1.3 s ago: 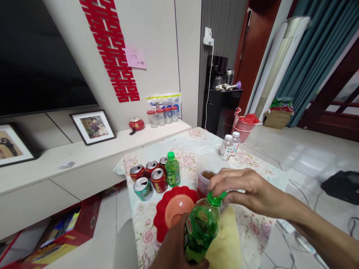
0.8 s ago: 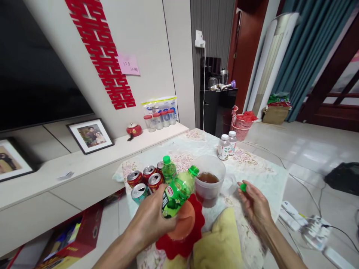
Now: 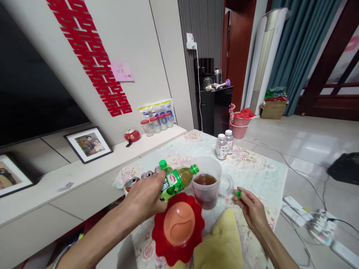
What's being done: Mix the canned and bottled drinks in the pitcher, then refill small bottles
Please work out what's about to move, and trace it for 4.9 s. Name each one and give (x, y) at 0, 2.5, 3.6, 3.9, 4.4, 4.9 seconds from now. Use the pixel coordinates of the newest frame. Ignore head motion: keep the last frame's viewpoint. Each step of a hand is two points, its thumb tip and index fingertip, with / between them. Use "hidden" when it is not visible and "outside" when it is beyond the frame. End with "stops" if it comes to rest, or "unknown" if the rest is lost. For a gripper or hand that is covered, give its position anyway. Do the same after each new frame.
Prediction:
green tea bottle: (175, 182) (172, 178) (169, 170) (168, 165) (172, 163) (177, 175)
left hand: (161, 200)/(164, 186) (158, 199)/(164, 177) (158, 191)/(171, 168) (168, 186)/(179, 165) (172, 179)/(183, 164) (174, 194)/(173, 173)

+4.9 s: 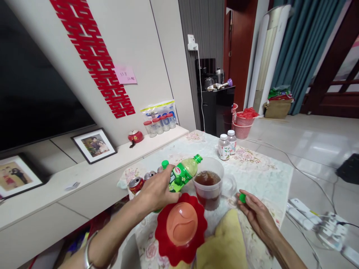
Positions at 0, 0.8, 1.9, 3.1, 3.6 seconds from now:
green tea bottle: (179, 175) (183, 232) (180, 240) (178, 238) (174, 234)
green bottle cap: (242, 198) (203, 201) (194, 205) (191, 205) (190, 200)
left hand: (176, 194)/(175, 173) (189, 255)/(197, 218) (190, 262)/(190, 215) (190, 257)/(188, 216) (187, 259)/(184, 210)
right hand: (245, 195)/(242, 191) (209, 208)/(192, 195) (202, 207)/(193, 203) (195, 203)/(207, 208) (184, 200)/(189, 198)

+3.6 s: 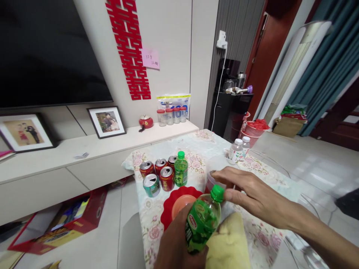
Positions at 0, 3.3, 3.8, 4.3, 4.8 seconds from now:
green tea bottle: (203, 220) (185, 150) stops
green bottle cap: (218, 193) (182, 143) stops
clear bottle with white lettered label: (235, 152) (213, 222) (206, 232) (204, 226) (203, 223)
white bottle cap: (238, 141) (222, 196) (218, 197) (214, 198) (223, 190)
left hand: (199, 247)/(200, 202) (218, 251)/(185, 201) (209, 252)/(199, 215) (212, 252)/(202, 207) (209, 254)/(207, 214)
right hand: (217, 191)/(215, 191) (209, 205)/(213, 208) (200, 203)/(212, 211) (209, 204)/(218, 208) (223, 197)/(214, 201)

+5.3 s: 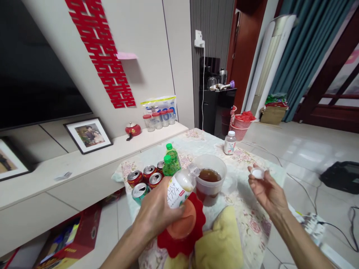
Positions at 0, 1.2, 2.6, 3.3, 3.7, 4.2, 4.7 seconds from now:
clear bottle with white lettered label: (179, 188) (184, 168) (184, 165) (185, 164) (186, 161) (186, 159) (190, 167)
white bottle cap: (257, 173) (241, 194) (241, 194) (242, 194) (242, 194) stops
left hand: (179, 204)/(176, 189) (173, 188)/(176, 169) (176, 182)/(179, 163) (171, 181)/(180, 159) (181, 172)/(189, 158) (185, 165)/(195, 153) (184, 182)/(186, 163)
right hand: (264, 169)/(256, 167) (246, 192)/(240, 188) (245, 192)/(240, 189) (246, 192)/(240, 189) (246, 192)/(240, 189) stops

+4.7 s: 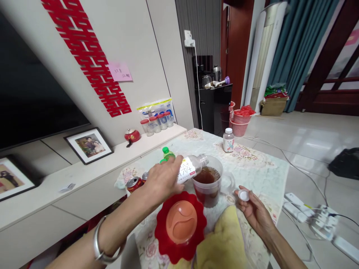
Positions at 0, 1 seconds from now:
clear bottle with white lettered label: (184, 170) (192, 224)
white bottle cap: (243, 195) (203, 202)
left hand: (178, 186)/(181, 166) (189, 256)/(195, 208)
right hand: (247, 192)/(241, 188) (204, 216)/(193, 197)

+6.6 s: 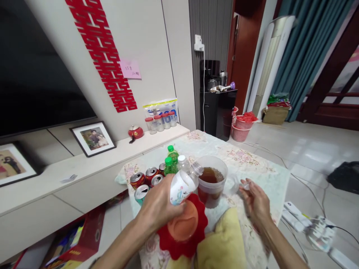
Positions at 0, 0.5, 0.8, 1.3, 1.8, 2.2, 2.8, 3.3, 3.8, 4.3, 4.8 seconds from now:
clear bottle with floral label: (183, 186) (186, 172) (186, 171) (186, 168) (186, 168) (187, 167) (189, 165) (190, 154) (191, 161) (191, 170) (203, 221)
translucent bottle cap: (245, 186) (241, 190) (240, 191) (240, 191) (240, 191) (240, 191) (240, 192) (240, 192) (240, 192) (243, 195) (240, 199)
left hand: (179, 202)/(179, 184) (178, 186)/(179, 174) (177, 185)/(178, 171) (177, 185)/(178, 168) (176, 185)/(179, 165) (177, 184)/(181, 163) (177, 175)/(188, 160) (196, 157)/(200, 156) (189, 164)/(196, 156) (195, 184)/(187, 163) (208, 253)/(205, 211)
right hand: (249, 181)/(247, 180) (245, 188)/(243, 186) (245, 189)/(242, 186) (245, 188)/(242, 186) (244, 189)/(241, 186) (245, 189)/(241, 186) (244, 189)/(240, 187) (244, 189)/(241, 186) (245, 189)/(241, 186) (248, 192)/(242, 189) (241, 210)/(235, 190)

